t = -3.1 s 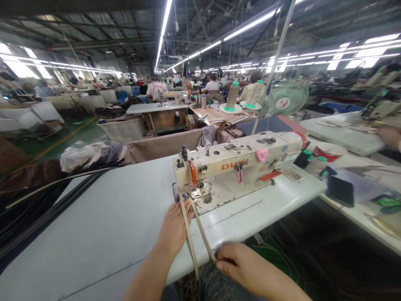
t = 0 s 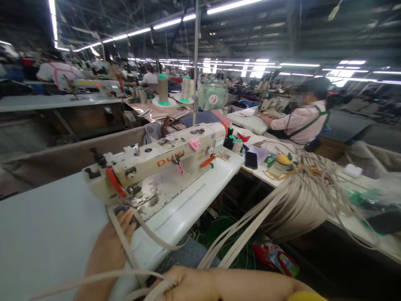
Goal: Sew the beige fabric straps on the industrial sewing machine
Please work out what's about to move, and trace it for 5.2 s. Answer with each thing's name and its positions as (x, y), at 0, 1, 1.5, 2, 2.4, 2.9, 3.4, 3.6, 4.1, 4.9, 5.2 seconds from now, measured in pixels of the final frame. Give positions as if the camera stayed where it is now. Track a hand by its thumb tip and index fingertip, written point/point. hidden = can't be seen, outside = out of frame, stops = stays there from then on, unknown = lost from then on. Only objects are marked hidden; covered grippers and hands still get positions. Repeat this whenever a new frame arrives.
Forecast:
bunch of beige fabric straps: (204, 263) hidden hidden (191, 227) (186, 225) (183, 222) (180, 223) (177, 223) (174, 224) (170, 231) (168, 229)
left hand: (132, 225)/(135, 209) (136, 220)/(136, 207) stops

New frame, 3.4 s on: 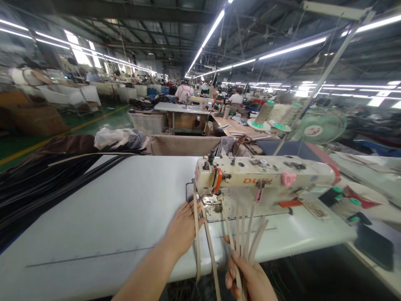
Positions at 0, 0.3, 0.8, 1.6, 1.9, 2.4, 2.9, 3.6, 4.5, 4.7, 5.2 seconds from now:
beige fabric strap: (211, 249) (210, 244) (209, 239) (211, 240) (210, 241) (208, 240) hidden hidden hidden hidden hidden
bunch of beige fabric straps: (242, 254) (240, 252) (238, 251) (231, 254) (230, 250) (226, 249) (222, 240) (227, 252) (228, 262) stops
right hand: (232, 248)/(224, 241) (228, 249)/(219, 246) (226, 249)/(223, 263) (220, 250)/(215, 239) (219, 248)/(216, 234) (214, 244)/(210, 234) (209, 235)/(209, 244) (215, 248)/(209, 252) (217, 260)/(206, 264) stops

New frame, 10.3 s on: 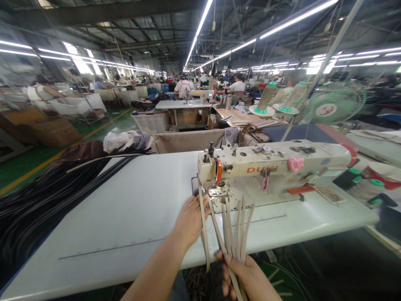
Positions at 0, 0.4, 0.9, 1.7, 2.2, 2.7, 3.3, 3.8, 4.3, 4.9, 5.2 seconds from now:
bunch of beige fabric straps: (236, 252) (242, 252) (248, 249) (236, 242) (232, 239) (228, 230) (232, 239) (236, 251) stops
right hand: (223, 250)/(216, 255) (229, 246)/(221, 254) (235, 240)/(226, 242) (223, 235)/(224, 222) (220, 233)/(220, 221) (215, 225)/(215, 216) (220, 234)/(217, 237) (222, 245)/(219, 249) (224, 248)/(218, 252) stops

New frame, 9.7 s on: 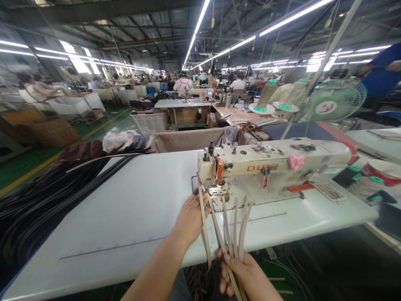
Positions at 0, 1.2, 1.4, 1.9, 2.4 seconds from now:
right hand: (223, 249)/(216, 254) (226, 245)/(217, 253) (230, 239)/(218, 254) (227, 243)/(218, 241) (226, 240)/(222, 231)

